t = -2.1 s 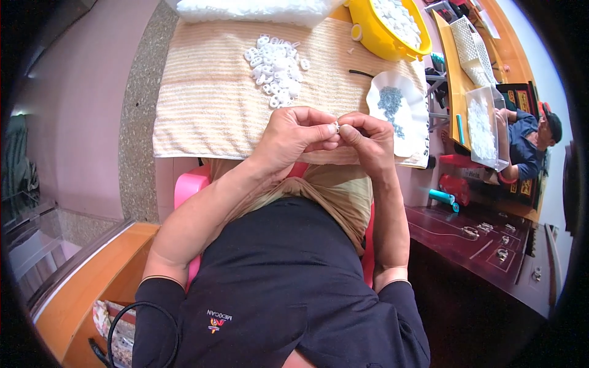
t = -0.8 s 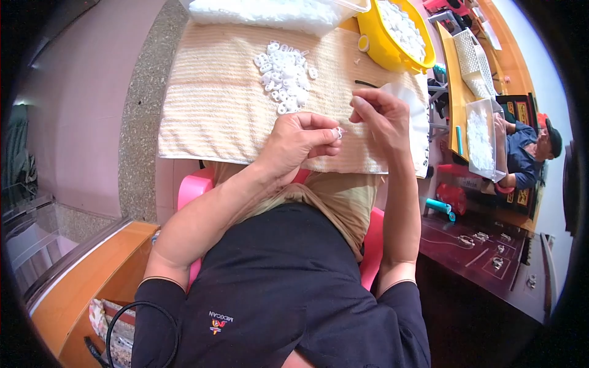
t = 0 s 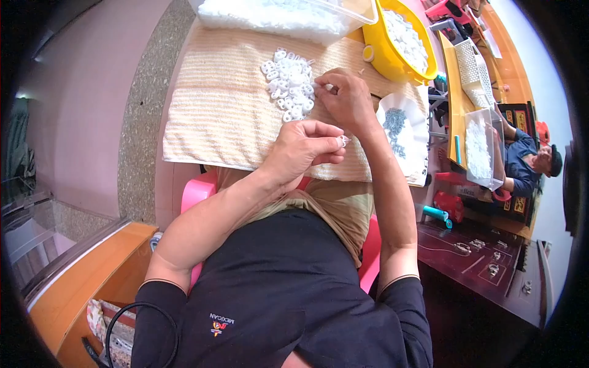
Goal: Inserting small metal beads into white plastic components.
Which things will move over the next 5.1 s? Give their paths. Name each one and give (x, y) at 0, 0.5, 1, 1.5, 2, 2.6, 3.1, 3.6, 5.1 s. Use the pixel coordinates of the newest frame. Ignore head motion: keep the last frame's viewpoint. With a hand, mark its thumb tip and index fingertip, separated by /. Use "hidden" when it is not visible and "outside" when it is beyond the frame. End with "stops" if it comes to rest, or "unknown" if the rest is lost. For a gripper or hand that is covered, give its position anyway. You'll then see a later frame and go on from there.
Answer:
white oval two-hole plastic housing: (328, 87) (333, 93) (332, 97) (347, 113) (351, 131) (347, 133) (346, 135) (344, 135) (352, 137)
right hand: (320, 88)/(322, 81) (337, 96)/(334, 88) (335, 100)/(334, 92) (348, 122)/(349, 109) (350, 140)/(348, 123) (347, 144)/(345, 126) (346, 146)/(342, 129) (344, 147)/(340, 130) (350, 150)/(347, 129)

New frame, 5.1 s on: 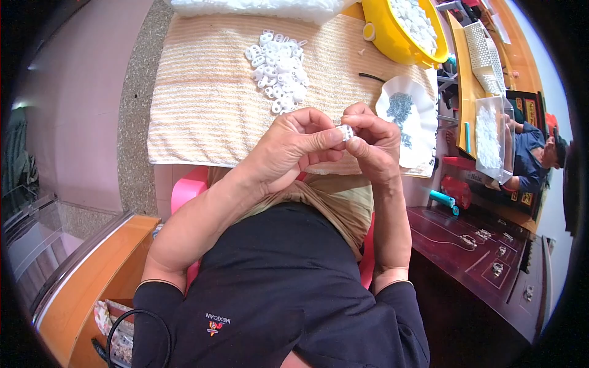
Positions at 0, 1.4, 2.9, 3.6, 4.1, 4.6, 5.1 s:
small white plastic plunger insert: (341, 133) (391, 89) hidden hidden hidden hidden hidden
white oval two-hole plastic housing: (348, 132) (394, 87) hidden hidden hidden hidden hidden
small white plastic plunger insert: hidden hidden (313, 83) (332, 107) (332, 121) (338, 127) (339, 130)
white oval two-hole plastic housing: hidden hidden (335, 81) (323, 85) stops
left hand: (334, 130)/(333, 131) (332, 122)/(334, 127) (337, 125)/(336, 128) (321, 108)/(331, 110) (323, 114)/(331, 119) (331, 125)/(334, 120) (333, 128)/(336, 123)
right hand: (347, 143)/(344, 120) (402, 80)/(403, 76) (325, 84)/(324, 78) (337, 111)/(336, 105) (340, 129)/(340, 118) (411, 133)/(412, 123) (406, 127)/(407, 117)

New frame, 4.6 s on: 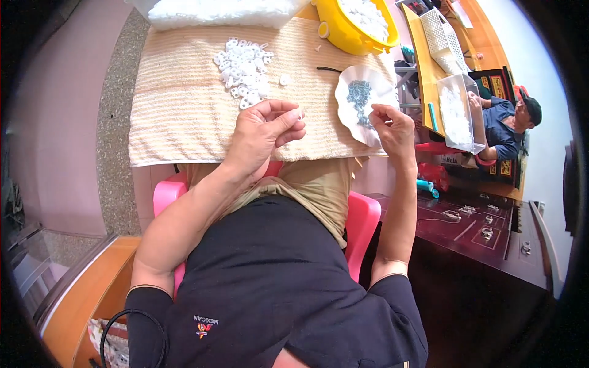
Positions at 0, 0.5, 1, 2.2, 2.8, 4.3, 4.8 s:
right hand: (373, 116)/(373, 107) (368, 112)/(368, 103) (369, 114)/(369, 110) (369, 112)/(369, 107) (347, 120)/(347, 115) (315, 126)/(310, 121) (314, 123)/(307, 124)

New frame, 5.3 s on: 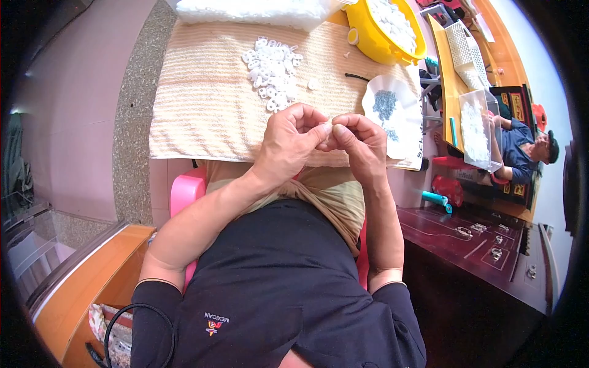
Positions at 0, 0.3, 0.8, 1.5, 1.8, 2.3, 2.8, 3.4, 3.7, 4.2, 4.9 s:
small white plastic plunger insert: (329, 122) (330, 122) (330, 121) (330, 120) (318, 113) (321, 115) (325, 116) (325, 121) (325, 122) (325, 127) (325, 135)
left hand: (330, 125)/(328, 124) (330, 124)/(329, 123) (326, 119)/(325, 122) (327, 121)/(326, 122) (321, 114)/(319, 115) (322, 114)/(319, 114) (322, 117)/(324, 115) (321, 120)/(323, 117) (322, 121)/(324, 117) (322, 127)/(324, 121) (320, 135)/(322, 130)
right hand: (337, 128)/(334, 123) (338, 124)/(333, 122) (337, 122)/(330, 121) (342, 115)/(336, 117) (342, 100)/(342, 98) (328, 123)/(324, 117) (333, 121)/(328, 118) (335, 123)/(330, 122) (334, 124)/(329, 124) (332, 127)/(328, 125) (331, 133)/(330, 132)

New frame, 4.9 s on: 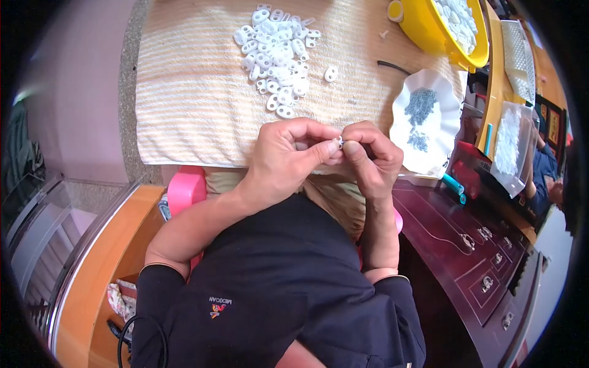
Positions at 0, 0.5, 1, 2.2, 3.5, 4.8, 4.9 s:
small white plastic plunger insert: (339, 143) (338, 141) (340, 137) (340, 141) (337, 132) (332, 122) (334, 122)
white oval two-hole plastic housing: (330, 74) (330, 74) (330, 74) (330, 74) (330, 74) (354, 108) (354, 116)
left hand: (332, 144)/(337, 134) (333, 141)/(338, 132) (334, 139)/(340, 130) (335, 141)/(339, 133) (332, 132)/(337, 125) (327, 122)/(332, 115) (326, 122)/(332, 114)
right hand: (346, 143)/(345, 140) (345, 138)/(343, 135) (351, 137)/(349, 130) (351, 137)/(348, 131) (367, 114)/(363, 106) (354, 118)/(357, 98) (350, 125)/(354, 105)

